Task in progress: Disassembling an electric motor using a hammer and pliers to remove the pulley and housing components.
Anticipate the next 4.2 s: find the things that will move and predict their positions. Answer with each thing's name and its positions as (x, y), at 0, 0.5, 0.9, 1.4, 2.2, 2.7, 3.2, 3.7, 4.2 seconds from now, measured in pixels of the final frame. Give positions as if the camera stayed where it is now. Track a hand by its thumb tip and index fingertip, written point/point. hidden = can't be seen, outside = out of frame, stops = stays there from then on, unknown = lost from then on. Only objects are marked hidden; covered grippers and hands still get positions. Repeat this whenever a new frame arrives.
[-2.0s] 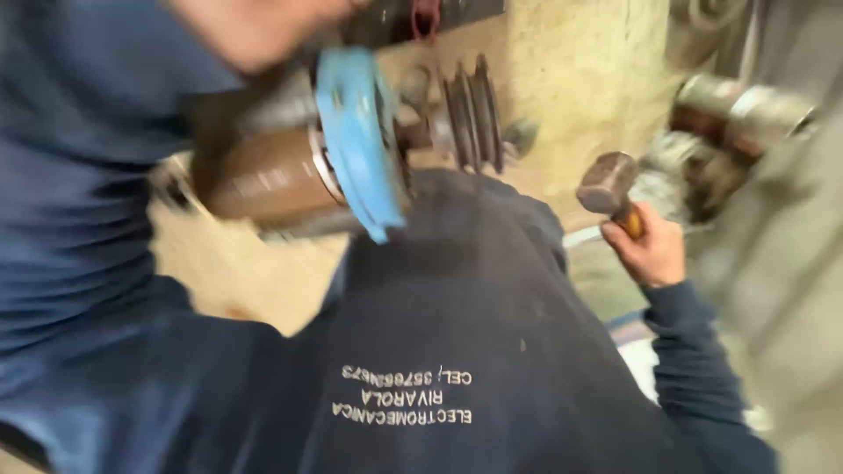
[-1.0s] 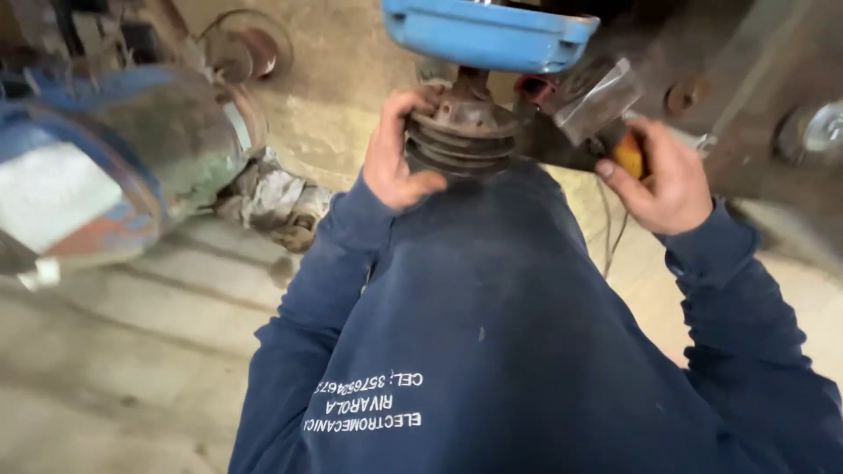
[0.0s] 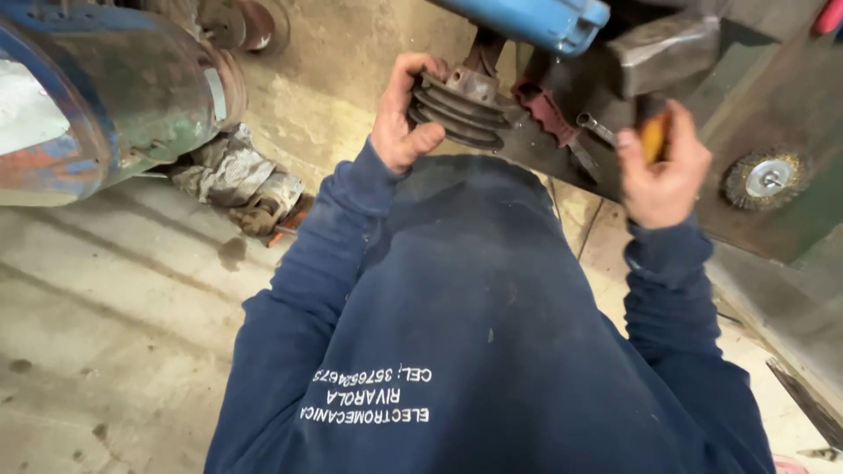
club hammer with yellow handle: (659, 76) (550, 151) (568, 113) (600, 124) (491, 77) (460, 68) (433, 61) (434, 18) (589, 78)
rusty grooved belt pulley: (461, 108) (454, 107) (459, 110) (455, 107) (467, 106) (483, 101) (488, 121) (488, 105) (472, 121)
left hand: (440, 136)/(437, 68) (436, 128)/(433, 68) (434, 129)/(431, 68) (434, 125)/(433, 65) (435, 59)/(488, 63) (439, 62)/(490, 61) (450, 68)/(494, 68) (446, 65)/(488, 63) (430, 84)/(471, 82)
right hand: (613, 135)/(644, 115) (568, 175)/(594, 142) (587, 157)/(620, 117) (594, 161)/(625, 133) (536, 131)/(554, 61) (530, 100)/(522, 64) (555, 91)/(543, 30) (485, 97)/(479, 41) (566, 143)/(605, 73)

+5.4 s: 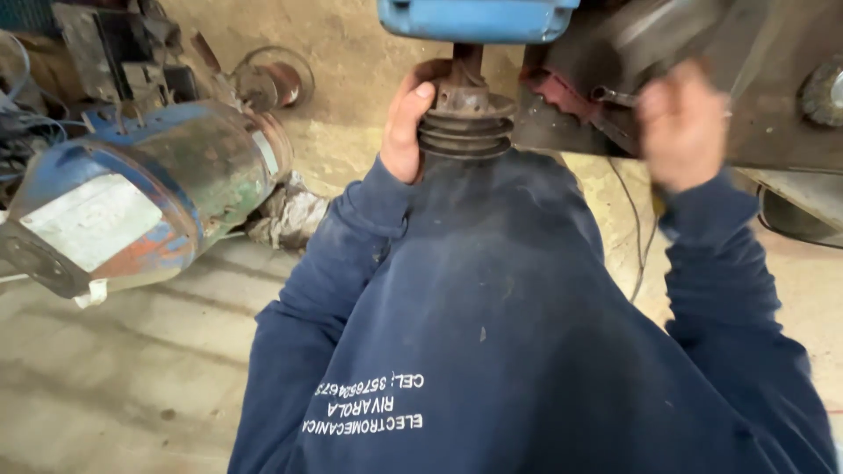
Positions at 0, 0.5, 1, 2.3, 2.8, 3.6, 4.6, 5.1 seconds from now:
club hammer with yellow handle: (663, 42) (657, 42) (595, 85) (441, 32) (411, 40) (366, 54) (455, 102) (635, 104)
rusty grooved belt pulley: (466, 121) (464, 132) (462, 129) (491, 114) (508, 114) (497, 128) (487, 165) (466, 133)
left hand: (422, 91)/(451, 65) (419, 98)/(449, 71) (416, 95)/(444, 70) (442, 71)/(481, 68) (462, 74)/(501, 64) (455, 86)/(491, 89) (435, 105)/(473, 91) (425, 90)/(456, 51)
right hand: (630, 100)/(643, 113) (622, 100)/(641, 99) (613, 118)/(629, 115) (490, 103)/(514, 72) (443, 107)/(489, 72) (395, 78)/(447, 94) (511, 151)/(545, 103) (631, 125)/(642, 99)

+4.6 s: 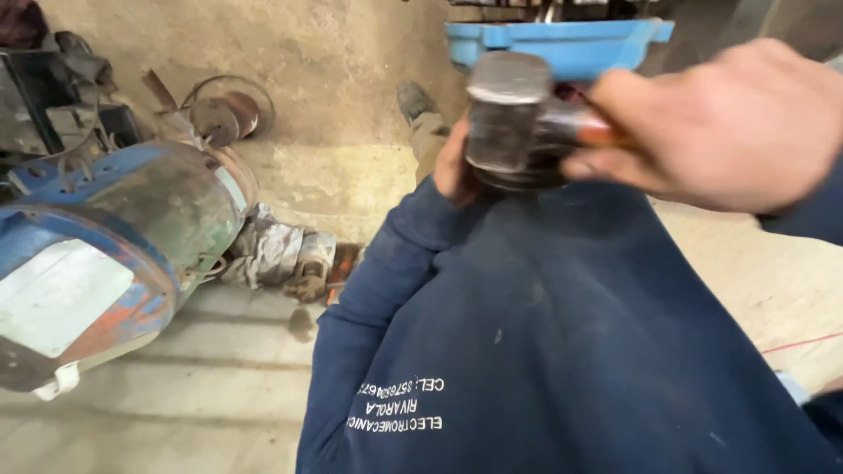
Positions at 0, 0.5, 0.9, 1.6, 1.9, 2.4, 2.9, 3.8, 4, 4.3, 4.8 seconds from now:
club hammer with yellow handle: (529, 121) (674, 104) (649, 93) (620, 117) (627, 122) (616, 130) (622, 130) (511, 147) (417, 79) (456, 74) (462, 98)
rusty grooved belt pulley: (524, 176) (526, 149) (518, 145) (517, 151) (517, 150) (513, 169) (515, 169) (560, 148) (568, 144) (571, 142) (562, 144)
left hand: (465, 121)/(501, 102) (490, 110)/(502, 66) (475, 109)/(502, 80) (471, 118)/(497, 89) (472, 116)/(499, 85) (461, 131)/(483, 108) (463, 130)/(481, 106) (539, 117)/(573, 109) (535, 104)/(576, 93) (533, 97)/(572, 103) (525, 101)/(567, 94)
right hand: (603, 167)/(633, 116) (676, 125)/(676, 98) (667, 112)/(672, 96) (639, 144)/(657, 118) (650, 138)/(661, 107) (632, 145)/(639, 120) (649, 140)/(666, 127) (581, 189)/(554, 140) (485, 104)/(457, 72) (502, 139)/(491, 82) (496, 154)/(479, 88)

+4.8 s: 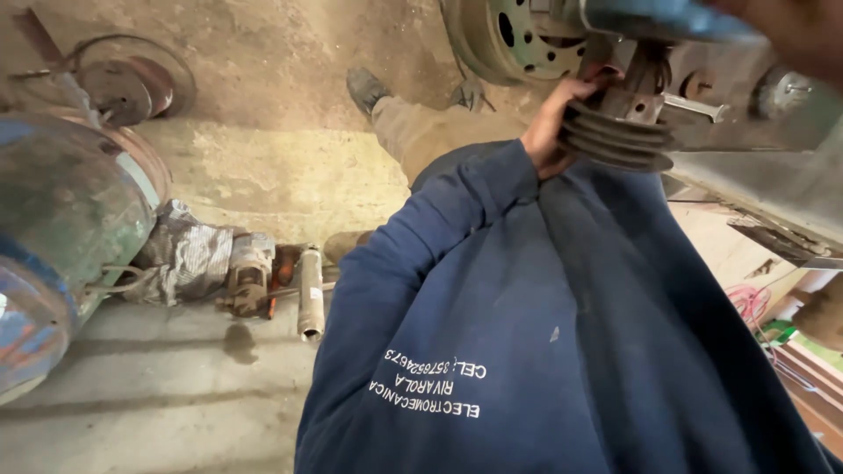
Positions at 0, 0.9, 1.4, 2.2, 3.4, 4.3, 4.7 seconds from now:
club hammer with yellow handle: (582, 66) (567, 113) (744, 116) (689, 127) (713, 122) (841, 97) outside
rusty grooved belt pulley: (618, 132) (595, 164) (618, 145) (594, 142) (601, 145) (623, 140) (627, 134)
left hand: (586, 84)/(624, 81) (573, 94)/(605, 107) (593, 92)/(597, 73) (559, 103)/(578, 98) (571, 102)/(587, 105) (585, 110)/(602, 105) (594, 103)/(605, 98)
right hand: (643, 130)/(618, 55) (653, 157)/(616, 81) (766, 177)/(791, 121) (737, 173)/(746, 115) (756, 175)/(759, 125) (752, 193)/(752, 146) (820, 159)/(820, 121)

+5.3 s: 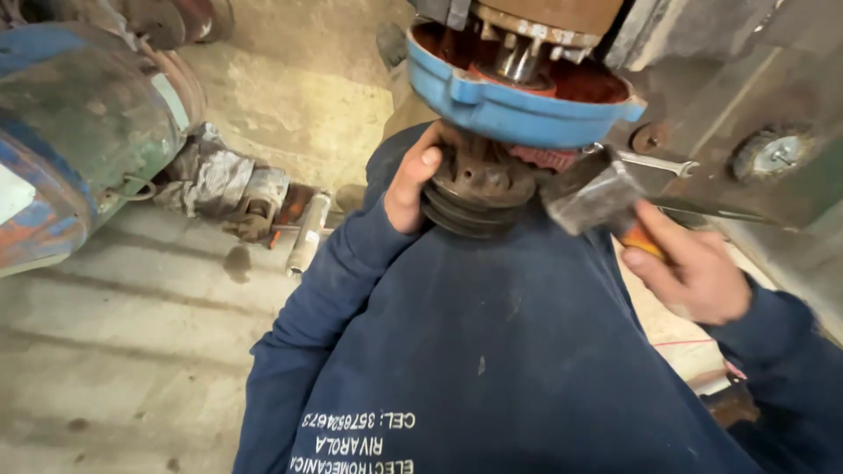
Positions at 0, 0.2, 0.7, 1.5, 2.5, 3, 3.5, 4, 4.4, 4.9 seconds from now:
club hammer with yellow handle: (601, 203) (785, 167) (622, 215) (415, 142) (325, 69) (446, 90) (419, 183) (428, 171) (408, 165) (639, 200)
rusty grooved belt pulley: (478, 195) (476, 197) (472, 185) (516, 198) (514, 189) (521, 193) (488, 225) (493, 211) (479, 211) (477, 206)
left hand: (436, 156)/(470, 152) (435, 151)/(471, 146) (422, 137)/(473, 147) (498, 130)/(530, 140) (494, 132)/(523, 139) (493, 140)/(528, 138) (485, 156)/(522, 136) (478, 140)/(507, 138) (464, 115)/(503, 117) (438, 144)/(477, 125)
right hand: (654, 258)/(667, 214) (735, 236)/(746, 203) (650, 273)/(668, 207) (482, 212)/(452, 137) (395, 175)/(374, 105) (471, 258)/(450, 188) (491, 257)/(448, 185) (494, 250)/(460, 169) (477, 240)/(437, 158) (614, 251)/(622, 208)

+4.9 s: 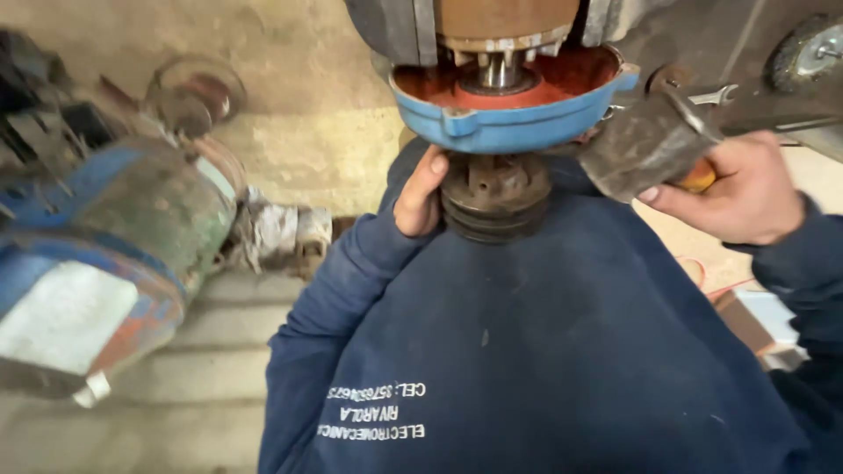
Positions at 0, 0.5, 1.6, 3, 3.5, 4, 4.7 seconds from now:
club hammer with yellow handle: (656, 147) (697, 122) (776, 87) (640, 167) (784, 58) (740, 54) (634, 170)
rusty grooved belt pulley: (495, 198) (494, 199) (496, 185) (500, 197) (503, 178) (497, 191) (500, 193)
left hand: (441, 153)/(474, 121) (442, 156)/(483, 136) (440, 153)/(472, 159) (446, 152)/(474, 156) (450, 154)/(482, 156) (445, 154)/(474, 158) (443, 154)/(475, 152)
right hand: (644, 205)/(641, 160) (683, 173)/(729, 150) (741, 158)/(725, 138) (690, 206)/(715, 180) (782, 155)/(805, 160) (736, 150)/(744, 155) (671, 220)/(694, 187)

